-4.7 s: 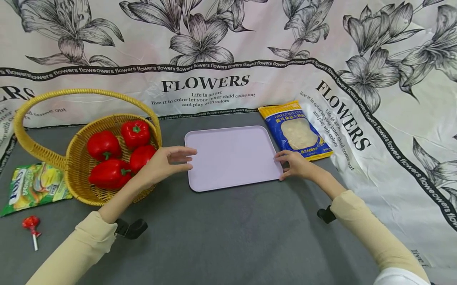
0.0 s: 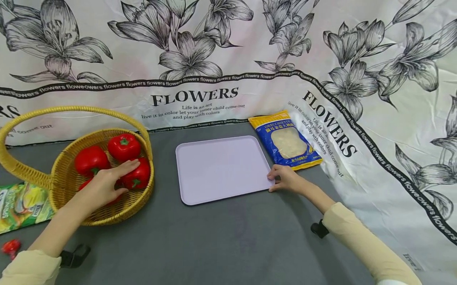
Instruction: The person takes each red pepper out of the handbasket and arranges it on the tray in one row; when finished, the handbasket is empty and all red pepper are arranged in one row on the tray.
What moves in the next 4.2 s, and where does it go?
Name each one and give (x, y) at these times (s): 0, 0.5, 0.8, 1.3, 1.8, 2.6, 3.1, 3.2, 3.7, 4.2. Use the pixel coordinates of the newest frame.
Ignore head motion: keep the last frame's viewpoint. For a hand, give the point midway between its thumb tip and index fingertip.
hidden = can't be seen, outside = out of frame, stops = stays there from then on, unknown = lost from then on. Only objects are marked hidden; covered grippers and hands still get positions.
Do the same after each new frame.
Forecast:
left hand: (140, 177) (141, 176) (141, 175) (141, 174) (141, 175) (140, 172) (138, 172) (138, 172) (143, 171) (147, 169)

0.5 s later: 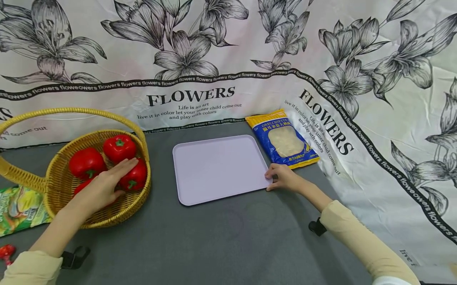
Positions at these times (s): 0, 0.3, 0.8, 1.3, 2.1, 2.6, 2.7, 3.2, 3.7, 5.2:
red bell pepper: (134, 175) (134, 175) (134, 175) (134, 174) (132, 172) (132, 172) (132, 172) (132, 172) (132, 173) (121, 170)
left hand: (138, 177) (138, 176) (138, 175) (137, 176) (136, 173) (134, 173) (134, 173) (139, 172) (143, 170) (129, 167)

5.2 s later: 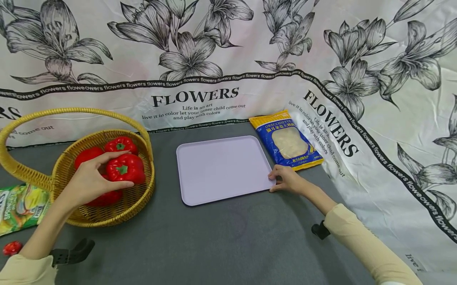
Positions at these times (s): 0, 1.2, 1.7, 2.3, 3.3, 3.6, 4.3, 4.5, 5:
red bell pepper: (126, 170) (124, 178) (142, 175) (169, 176) (208, 169) (213, 164) (224, 153) (223, 153) (228, 146)
left hand: (134, 167) (132, 172) (148, 168) (176, 171) (216, 166) (221, 161) (231, 149) (231, 149) (236, 142)

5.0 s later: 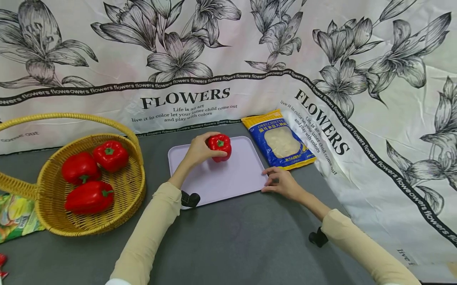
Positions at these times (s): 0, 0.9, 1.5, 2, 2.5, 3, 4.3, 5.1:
red bell pepper: (219, 147) (222, 150) (229, 147) (230, 147) (234, 146) (237, 144) (245, 144) (247, 143)
lavender rectangular tray: (217, 172) (215, 181) stops
left hand: (227, 143) (229, 145) (233, 142) (233, 144) (238, 142) (240, 139) (247, 139) (245, 141)
right hand: (268, 189) (268, 200) stops

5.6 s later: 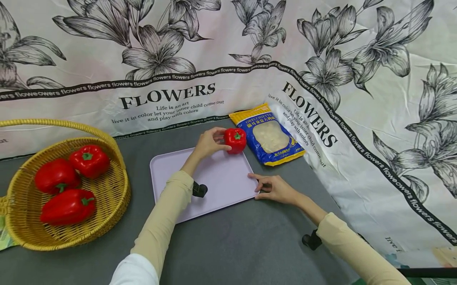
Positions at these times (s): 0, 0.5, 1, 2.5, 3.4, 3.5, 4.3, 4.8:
left hand: (233, 139) (227, 137) (212, 140) (150, 157) (98, 167) (95, 164) (94, 151) (94, 152)

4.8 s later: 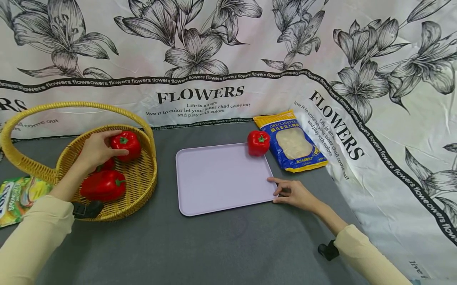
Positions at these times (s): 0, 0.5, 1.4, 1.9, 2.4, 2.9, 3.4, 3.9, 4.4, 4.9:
red bell pepper: (126, 146) (133, 155) (136, 155) (135, 154) (137, 155) (137, 156) (131, 160) (135, 163) (147, 162) (166, 160)
left hand: (131, 142) (138, 150) (144, 153) (140, 150) (144, 150) (144, 150) (139, 152) (143, 156) (154, 156) (172, 154)

